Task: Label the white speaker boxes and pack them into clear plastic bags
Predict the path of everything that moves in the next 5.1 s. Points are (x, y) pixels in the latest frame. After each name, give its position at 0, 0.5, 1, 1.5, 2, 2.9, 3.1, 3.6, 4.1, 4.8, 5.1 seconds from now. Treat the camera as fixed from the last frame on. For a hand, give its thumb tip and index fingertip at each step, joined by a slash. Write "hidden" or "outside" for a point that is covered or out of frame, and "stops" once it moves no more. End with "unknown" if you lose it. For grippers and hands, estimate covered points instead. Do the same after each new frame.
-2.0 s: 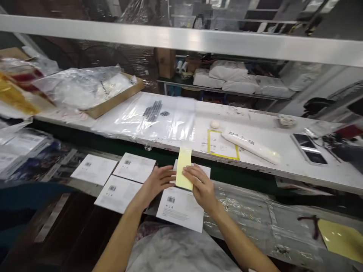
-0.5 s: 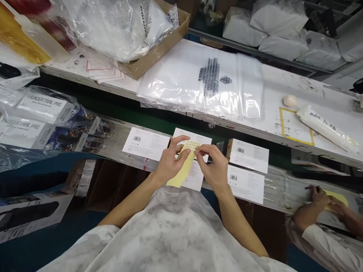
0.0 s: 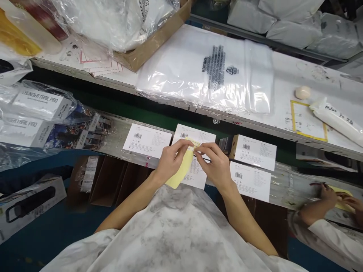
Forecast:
yellow sticker sheet: (181, 166) (160, 150) (155, 145) (158, 144) (140, 165) (117, 156) (123, 153) (123, 155) (120, 155) (159, 164) (149, 163)
left hand: (187, 145)/(192, 145) (165, 138)/(166, 138) (158, 136)/(159, 136) (159, 142)/(161, 140) (146, 150)/(148, 147) (111, 141)/(110, 139) (118, 142)/(117, 140) (119, 142)/(118, 140) (118, 146)/(121, 142) (158, 148)/(159, 144) (153, 147)/(152, 144)
right hand: (197, 152)/(195, 151) (192, 142)/(191, 143) (189, 140)/(188, 143) (184, 142)/(183, 139) (150, 147)/(148, 149) (143, 139)/(144, 142) (143, 141)/(144, 144) (143, 140)/(144, 143) (142, 137)/(140, 135) (173, 153)/(172, 155) (183, 171)/(181, 172)

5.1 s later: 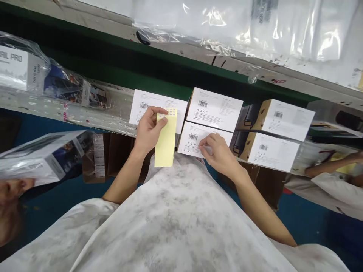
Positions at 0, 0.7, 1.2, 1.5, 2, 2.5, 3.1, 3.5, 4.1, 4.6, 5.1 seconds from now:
yellow sticker sheet: (166, 138) (188, 142) (217, 153) (238, 165) (247, 171) (234, 159) (254, 175) (261, 178) (238, 157) (235, 155) (235, 156)
left hand: (169, 118)/(166, 115) (186, 144)/(189, 139) (230, 159)/(233, 150) (256, 167)/(255, 158) (259, 160)/(255, 150) (244, 152)/(239, 143) (273, 165)/(270, 154) (283, 164)/(282, 153) (254, 147)/(242, 137) (249, 146)/(241, 139) (248, 145)/(240, 139)
right hand: (203, 146)/(201, 147) (205, 142)/(204, 139) (235, 157)/(232, 156) (259, 162)/(255, 166) (288, 165)/(286, 165) (275, 155)/(269, 157) (287, 161)/(282, 161) (284, 159)/(280, 163) (286, 125)/(282, 127) (290, 121)/(285, 123) (285, 120)/(284, 117)

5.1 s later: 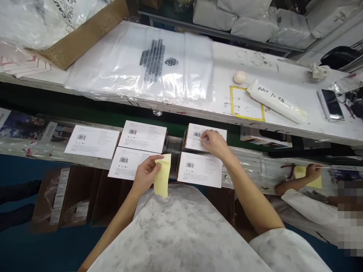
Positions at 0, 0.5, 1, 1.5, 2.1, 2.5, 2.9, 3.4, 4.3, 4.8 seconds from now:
yellow sticker sheet: (162, 175) (231, 143) (243, 104) stops
white wrapped pack with handwriting: (277, 102) (272, 97) (259, 93) (254, 100) (261, 100) stops
clear plastic bag: (146, 63) (146, 63) (146, 63) (146, 63) (146, 63) (148, 71) (141, 76) (139, 80) (139, 92) (93, 212)
left hand: (162, 163)/(163, 159) (214, 140)/(212, 117) (241, 107)/(230, 88) (117, 64)/(100, 57) (104, 67)/(111, 65) (88, 51)/(87, 56) (111, 91)/(119, 106) (116, 96)/(117, 92) (31, 23)/(39, 17) (20, 149)/(67, 147)
right hand: (203, 140)/(202, 138) (271, 109)/(284, 95) (271, 103)/(273, 92) (264, 105)/(266, 92) (151, 85)/(148, 74) (144, 71)/(145, 74) (173, 74)/(173, 75) (151, 94)/(143, 79) (171, 75)/(176, 88) outside/(5, 168)

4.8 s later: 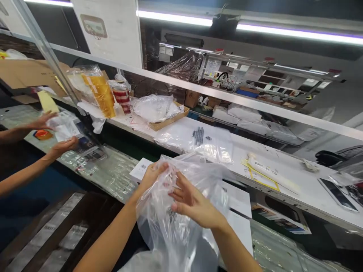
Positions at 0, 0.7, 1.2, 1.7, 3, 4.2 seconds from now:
white speaker box: (143, 171) (143, 171) (143, 171) (143, 171) (143, 171) (125, 171)
clear plastic bag: (179, 212) (168, 229) (141, 210) (126, 213) outside (114, 192)
left hand: (174, 164)/(173, 168) (152, 197)/(148, 193) (111, 188)/(95, 193) (86, 205)/(101, 190) outside/(118, 264) (111, 166)/(117, 168)
right hand: (171, 197)/(172, 169) (161, 193)/(156, 172) (179, 168)/(177, 169) (162, 173)/(165, 177) (158, 193)/(159, 206) (142, 170)/(138, 180)

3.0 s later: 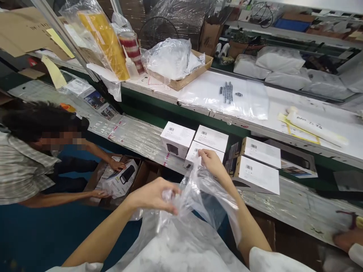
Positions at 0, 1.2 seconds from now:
white speaker box: (177, 140) (155, 133)
clear plastic bag: (196, 200) (148, 147)
left hand: (174, 210)/(179, 194) (142, 130)/(146, 132)
right hand: (197, 148)/(198, 159) (173, 132)/(170, 141)

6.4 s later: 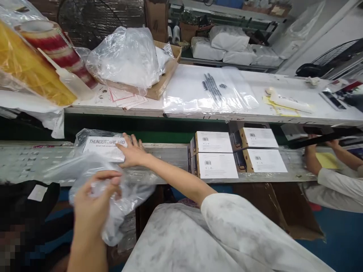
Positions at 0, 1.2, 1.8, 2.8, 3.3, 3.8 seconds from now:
white speaker box: (107, 148) (147, 159) stops
clear plastic bag: (99, 147) (139, 161) stops
clear plastic bag: (111, 196) (288, 217) (292, 220) (270, 210) (292, 233) (280, 222)
left hand: (128, 178)/(125, 180) (294, 223)/(255, 182) (284, 204)/(266, 207) (237, 197)/(224, 193) (279, 223)/(266, 210) (262, 223)/(248, 217)
right hand: (119, 164)/(116, 147) (287, 172)/(274, 179) (298, 200)/(293, 200) (295, 165)/(285, 168) (291, 179)/(284, 186) (280, 182)/(280, 189)

